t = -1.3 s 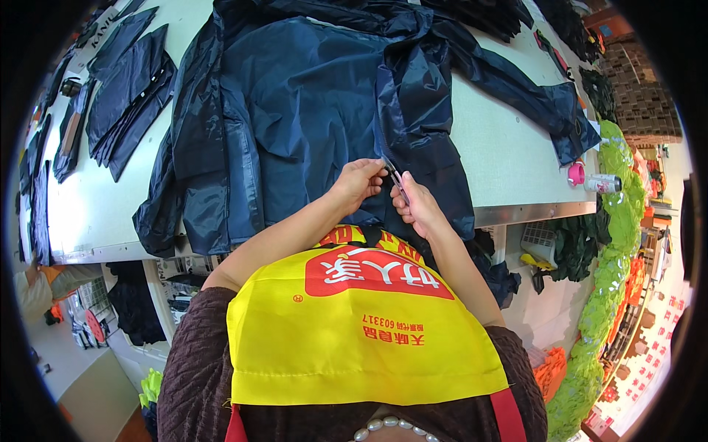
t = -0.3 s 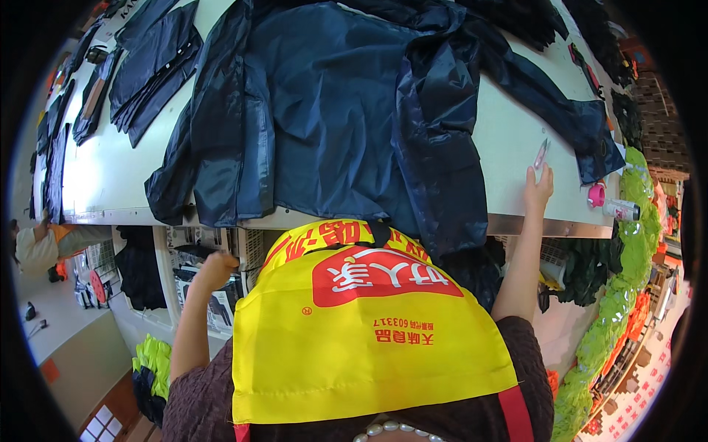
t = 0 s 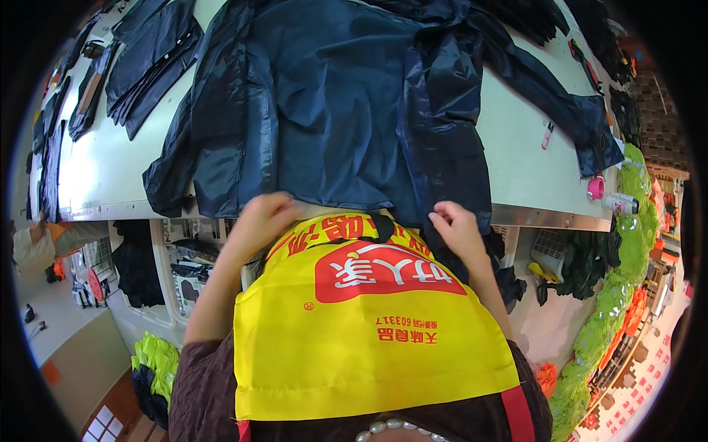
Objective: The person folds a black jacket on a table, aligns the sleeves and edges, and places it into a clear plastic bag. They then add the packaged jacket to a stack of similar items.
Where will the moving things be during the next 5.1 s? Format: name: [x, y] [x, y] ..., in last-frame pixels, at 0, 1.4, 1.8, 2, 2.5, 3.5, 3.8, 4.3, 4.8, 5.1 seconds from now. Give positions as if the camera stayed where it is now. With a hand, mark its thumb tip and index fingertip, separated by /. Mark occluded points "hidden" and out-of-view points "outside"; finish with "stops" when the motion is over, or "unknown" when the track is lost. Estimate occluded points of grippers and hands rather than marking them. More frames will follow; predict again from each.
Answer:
dark navy-black jacket: [337, 105] [335, 102] [335, 101] [337, 103] [329, 100] [329, 96] [329, 94] [340, 76] [344, 79] [351, 80]
left hand: [298, 209]/[290, 217] [423, 161]/[413, 184] [424, 158]/[413, 178] [424, 156]/[412, 177] [426, 166]/[419, 166] [245, 188]/[232, 177] [231, 187]/[227, 181] [331, 202]/[318, 190] [314, 154]/[322, 160] [338, 163]/[344, 169]
right hand: [433, 215]/[436, 210] [425, 177]/[433, 179] [421, 192]/[430, 194] [424, 183]/[430, 184] [421, 209]/[428, 208] [383, 181]/[375, 184] [363, 158]/[346, 157] [320, 147]/[322, 140] [342, 150]/[338, 147] [364, 157]/[367, 152]

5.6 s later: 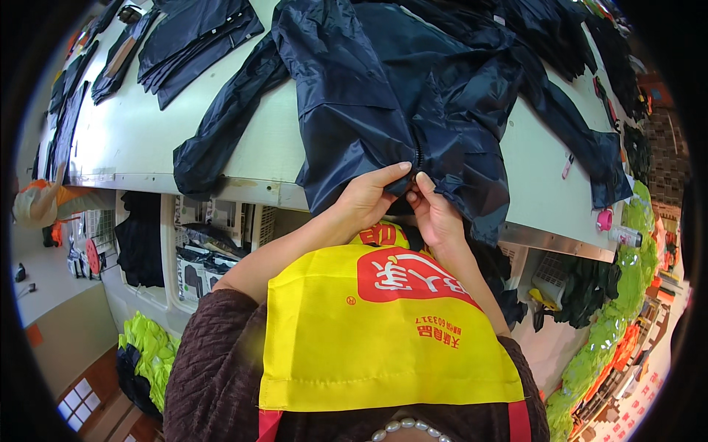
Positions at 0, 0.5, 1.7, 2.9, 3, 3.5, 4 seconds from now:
dark navy-black jacket: [404, 94] [405, 96] [406, 97] [400, 102] [394, 97] [390, 77] [393, 123]
left hand: [403, 164]/[408, 167] [405, 166]/[412, 172] [402, 180]/[406, 186] [353, 194]/[344, 203] [334, 186]/[324, 194] [251, 112]/[238, 110] [277, 119]/[269, 112]
right hand: [419, 177]/[421, 175] [425, 173]/[425, 176] [424, 174]/[424, 177] [515, 103]/[521, 86] [548, 125]/[554, 116] [608, 200]/[604, 176] [486, 127]/[493, 111]

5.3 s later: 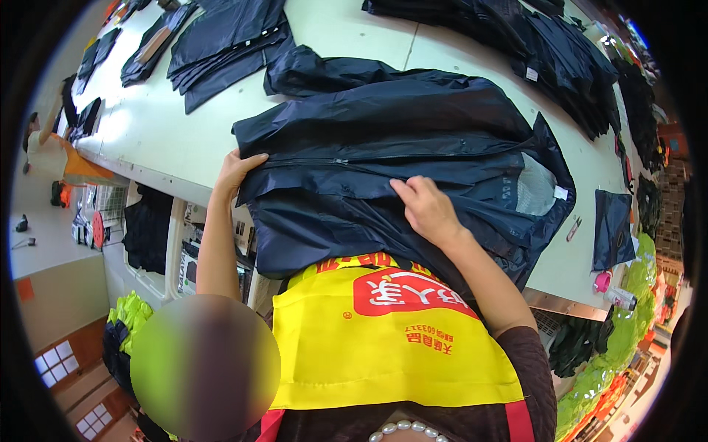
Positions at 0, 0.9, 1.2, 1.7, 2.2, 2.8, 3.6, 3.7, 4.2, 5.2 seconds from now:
dark navy-black jacket: [393, 171] [391, 174] [392, 172] [401, 163] [398, 156] [398, 161] [413, 161] [414, 163] [408, 161] [424, 169]
left hand: [264, 155]/[260, 151] [261, 149]/[261, 149] [248, 151]/[244, 152] [314, 129]/[295, 100] [428, 138]/[425, 134] [429, 142]/[421, 137] [293, 170]/[296, 160] [290, 172]/[293, 163] [296, 138]/[291, 134] [284, 140]/[276, 136]
right hand: [402, 207]/[399, 184] [360, 160]/[359, 158] [540, 179]/[539, 183] [502, 167]/[497, 143] [499, 148]/[502, 141] [498, 152]/[503, 153] [506, 171]/[523, 155] [504, 168]/[520, 151] [411, 143]/[411, 138] [494, 192]/[503, 181]

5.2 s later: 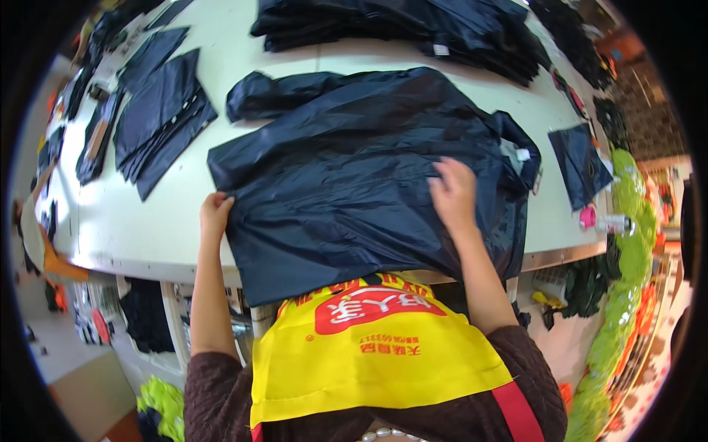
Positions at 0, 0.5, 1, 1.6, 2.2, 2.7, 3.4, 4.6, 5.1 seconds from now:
dark navy-black jacket: [371, 182] [357, 173] [324, 213] [132, 330] [356, 161] [361, 173] [343, 163] [339, 172] [345, 179]
left hand: [233, 197]/[226, 196] [448, 273]/[442, 237] [207, 305]/[205, 274] unknown
right hand: [439, 182]/[445, 168] [447, 228]/[446, 206] [400, 176]/[411, 153] [367, 394]/[315, 383] [485, 229]/[474, 224] [516, 293]/[490, 283] [440, 155]/[457, 141] [454, 170]/[474, 154] [427, 187]/[452, 166]

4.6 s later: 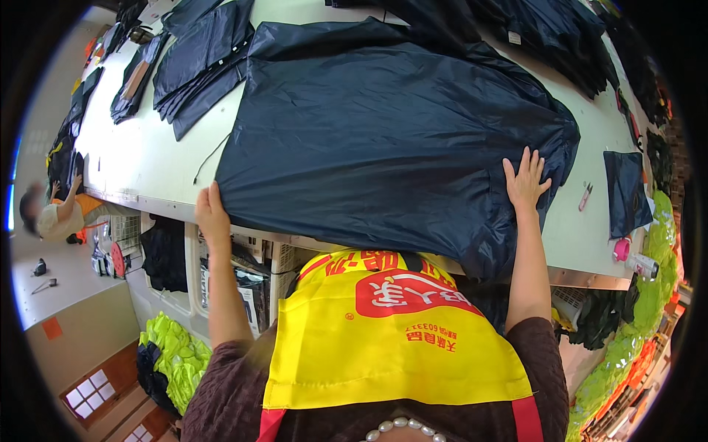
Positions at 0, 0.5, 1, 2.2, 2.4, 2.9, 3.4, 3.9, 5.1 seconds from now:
dark navy-black jacket: [387, 138] [393, 147] [395, 150] [398, 147] [396, 144] [399, 135] [411, 134] [390, 136] [374, 138]
left hand: [222, 186]/[226, 198] [227, 214]/[229, 209] [232, 210]/[228, 205] [440, 273]/[460, 250] [351, 232]/[353, 201] [324, 103]/[314, 90] [340, 58]/[347, 50] [248, 193]/[250, 195] [227, 207]/[234, 194]
right hand: [505, 160]/[528, 148] [477, 171]/[504, 155] [478, 185]/[507, 167] [461, 241]/[477, 228] [487, 246]/[494, 234] [472, 250]/[482, 228] [469, 255]/[483, 231] [509, 195]/[519, 176] [397, 227]/[393, 197]

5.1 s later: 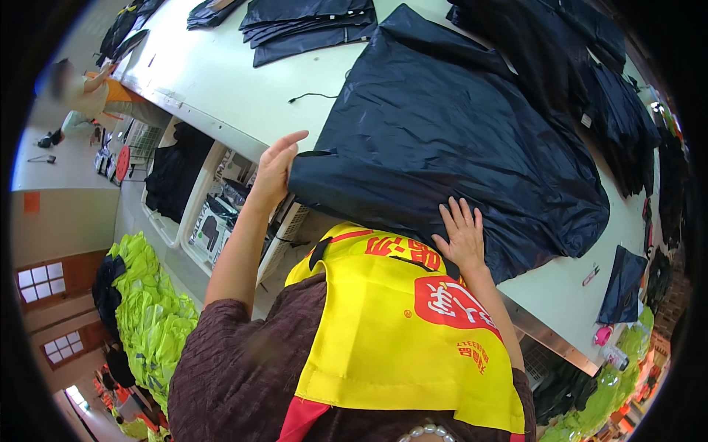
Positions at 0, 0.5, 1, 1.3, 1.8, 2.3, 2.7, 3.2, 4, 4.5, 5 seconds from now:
dark navy-black jacket: [448, 149] [451, 144] [450, 148] [446, 149] [446, 151] [461, 161] [461, 160] [456, 172] [443, 161] [448, 143] [446, 136]
left hand: [292, 146]/[303, 137] [336, 156]/[342, 146] [325, 152]/[337, 142] [317, 141]/[319, 134] [320, 151]/[320, 144] [306, 212]/[309, 181] [287, 191]/[297, 179] [324, 135]/[311, 132] [340, 56]/[324, 53] [347, 27]/[338, 35] [446, 104]/[437, 66]
right hand: [436, 236]/[444, 207] [438, 236]/[446, 206] [439, 235]/[446, 207] [439, 236]/[446, 206] [436, 239]/[450, 206] [511, 288]/[516, 261] [516, 269]/[511, 253] [508, 246]/[523, 250] [526, 155]/[547, 131] [556, 143]/[560, 152] [500, 69]/[502, 65]

